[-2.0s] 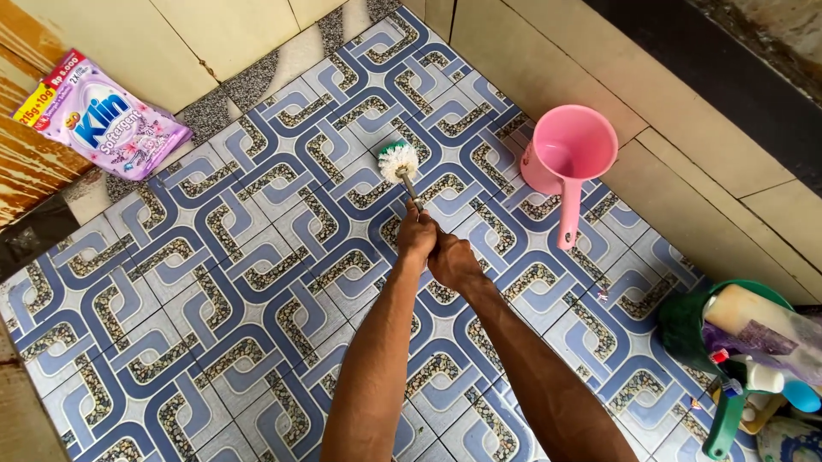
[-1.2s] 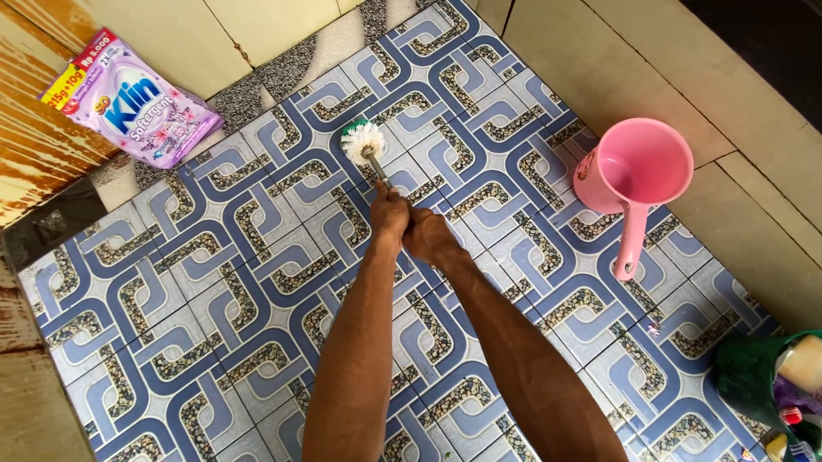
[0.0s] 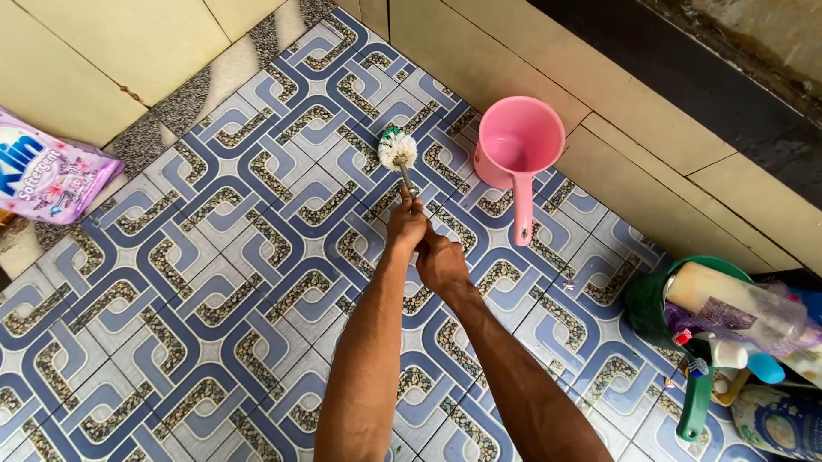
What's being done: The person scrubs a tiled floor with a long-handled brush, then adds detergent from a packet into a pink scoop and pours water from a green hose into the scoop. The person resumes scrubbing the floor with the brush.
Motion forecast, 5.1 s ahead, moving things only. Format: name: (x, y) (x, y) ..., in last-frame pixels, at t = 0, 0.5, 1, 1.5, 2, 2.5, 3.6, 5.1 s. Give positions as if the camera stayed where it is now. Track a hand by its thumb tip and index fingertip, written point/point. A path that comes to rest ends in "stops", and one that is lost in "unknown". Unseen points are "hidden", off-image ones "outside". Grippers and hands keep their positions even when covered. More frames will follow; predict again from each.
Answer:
long-handled scrub brush: (407, 186) (389, 168) (383, 179) (392, 223) (386, 212) (369, 180) (363, 245) (309, 195)
left hand: (421, 202)/(409, 189) (402, 180)/(401, 182) (401, 189)/(392, 186) (410, 238)/(400, 232) (405, 226)/(396, 220) (384, 191)/(380, 189) (373, 248)/(359, 237) (330, 205)/(323, 200)
right hand: (417, 245)/(412, 239) (398, 227)/(397, 221) (391, 237)/(395, 229) (393, 289)/(406, 280) (387, 274)/(399, 269) (362, 242)/(372, 237) (389, 304)/(382, 298) (317, 259)/(332, 245)

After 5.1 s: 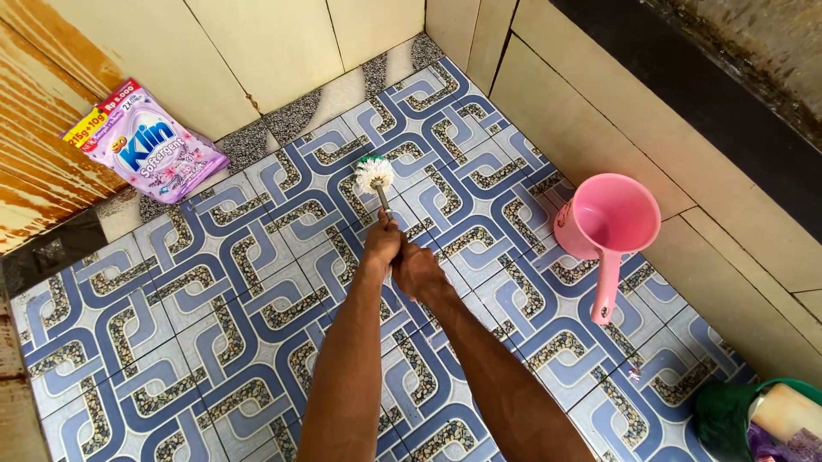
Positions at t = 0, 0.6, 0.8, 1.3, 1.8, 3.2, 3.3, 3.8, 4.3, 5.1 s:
long-handled scrub brush: (385, 209) (416, 254) (428, 258) (446, 235) (423, 219) (431, 236) (428, 245) (350, 283) (362, 281) (408, 226)
left hand: (401, 222)/(393, 216) (423, 263)/(426, 257) (434, 263)/(438, 264) (462, 251)/(450, 242) (432, 232)/(422, 223) (445, 246)/(437, 243) (440, 252)/(434, 250) (371, 290)/(370, 287) (388, 288)/(375, 282) (418, 241)/(408, 233)
right hand: (383, 269)/(397, 259) (426, 312)/(421, 282) (434, 305)/(431, 282) (445, 289)/(452, 284) (436, 268)/(430, 256) (436, 288)/(432, 274) (433, 293)/(427, 281) (365, 333)/(362, 321) (376, 339)/(373, 316) (414, 280)/(413, 263)

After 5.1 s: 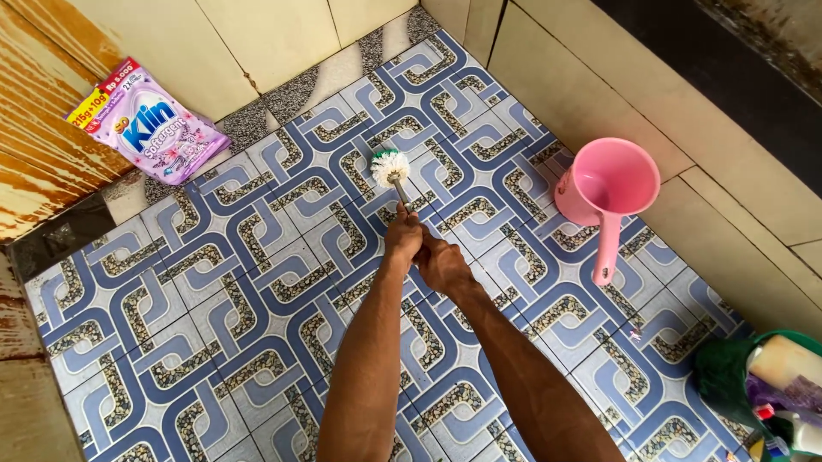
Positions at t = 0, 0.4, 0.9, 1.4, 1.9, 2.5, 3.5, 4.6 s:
long-handled scrub brush: (405, 203) (365, 186) (364, 188) (393, 229) (420, 234) (366, 233) (354, 227) (502, 199)
left hand: (415, 216)/(405, 210) (381, 194)/(380, 194) (376, 196)/(377, 201) (411, 238)/(408, 238) (438, 248)/(426, 242) (382, 239)/(376, 236) (368, 236)/(360, 232) (509, 215)/(496, 208)
right hand: (414, 253)/(412, 238) (376, 231)/(373, 214) (373, 236)/(372, 215) (410, 283)/(406, 253) (432, 285)/(431, 266) (383, 278)/(378, 261) (372, 282)/(374, 255) (503, 257)/(504, 242)

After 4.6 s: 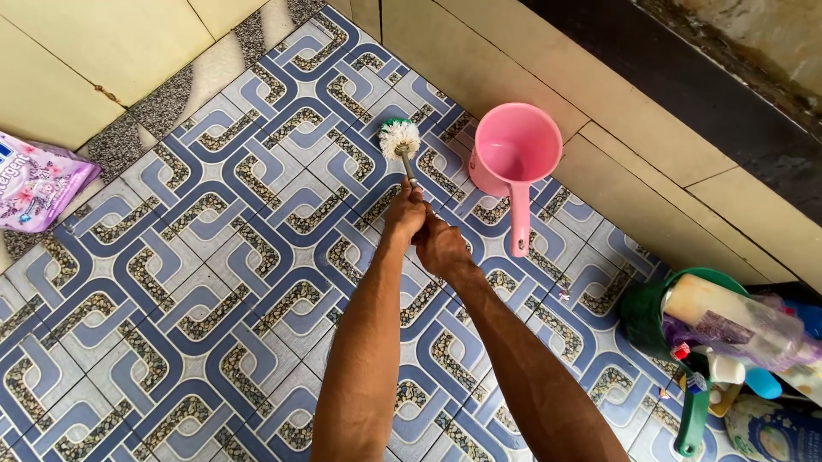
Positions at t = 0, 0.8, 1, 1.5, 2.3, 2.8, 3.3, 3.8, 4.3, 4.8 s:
long-handled scrub brush: (410, 176) (278, 240) (262, 283) (260, 283) (314, 230) (426, 185) (391, 179) (318, 192) (226, 287) (210, 323)
pink plastic water scoop: (515, 158) (515, 158) (515, 158) (515, 158) (515, 158) (500, 143) (482, 112) (408, 100) (277, 194) (224, 194)
left hand: (420, 192)/(409, 184) (308, 237)/(320, 238) (300, 272)/(286, 260) (310, 276)/(294, 260) (318, 212)/(323, 210) (418, 175)/(406, 161) (381, 163)/(371, 148) (315, 172)/(307, 157) (241, 265)/(249, 261) (237, 309)/(237, 301)
right hand: (418, 236)/(419, 220) (313, 288)/(315, 256) (306, 318)/(304, 288) (316, 320)/(308, 289) (374, 228)/(386, 216) (492, 192)/(514, 196) (482, 186)/(476, 170) (433, 179)/(424, 165) (320, 230)/(316, 232) (255, 222)/(274, 206)

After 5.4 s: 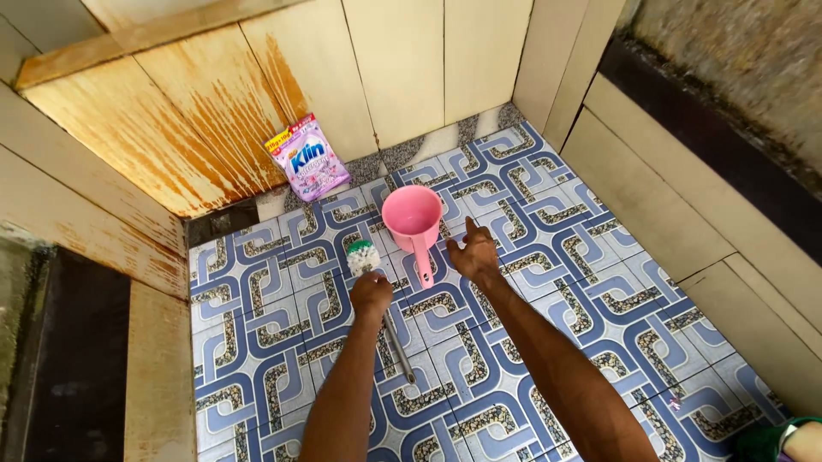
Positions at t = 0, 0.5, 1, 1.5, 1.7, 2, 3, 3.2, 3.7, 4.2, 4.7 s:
pink plastic water scoop: (414, 222) (414, 222) (414, 222) (414, 222) (414, 222) (414, 222) (414, 222) (414, 222) (414, 222) (414, 222) (416, 240)
left hand: (383, 275)/(381, 276) (418, 161)/(418, 171) (445, 157)/(441, 151) (385, 240)/(385, 236) (381, 236)/(381, 230) (369, 221)/(376, 226) (386, 251)/(387, 248) (369, 258)/(371, 259) (372, 277)/(369, 276) (366, 287)/(360, 288) (364, 265)/(358, 264)
right hand: (447, 245)/(466, 222) (504, 174)/(522, 142) (477, 186)/(498, 162) (424, 259)/(423, 226) (451, 291)/(442, 254) (481, 332)/(470, 285) (419, 275)/(427, 254) (402, 267)/(409, 259) (402, 246)/(401, 237) (414, 251)/(414, 244) (412, 264)/(435, 274)

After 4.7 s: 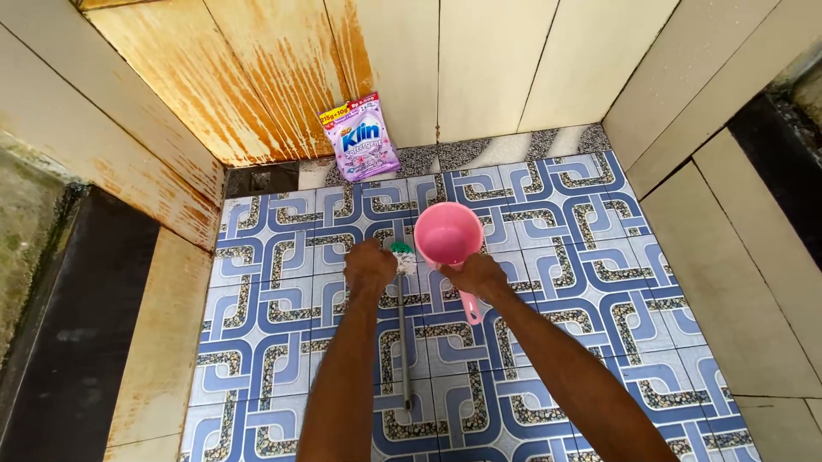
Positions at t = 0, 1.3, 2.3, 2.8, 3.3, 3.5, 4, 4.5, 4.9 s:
pink plastic water scoop: (450, 243) (453, 213) (444, 89) (485, 90) (447, 102) (398, 149) (371, 209) (400, 203) (414, 210)
left hand: (385, 252)/(379, 247) (439, 231)/(431, 232) (422, 104)/(402, 108) (452, 79)/(429, 83) (433, 84)/(413, 83) (392, 135)/(379, 126) (368, 230)/(358, 217) (387, 227)/(375, 212) (411, 223)/(390, 210)
right hand: (437, 267)/(458, 284) (457, 238)/(458, 253) (454, 118)/(451, 142) (499, 121)/(496, 146) (468, 58)/(470, 87) (417, 135)/(422, 154) (386, 237)/(393, 247) (413, 229)/(414, 244) (429, 221)/(436, 227)

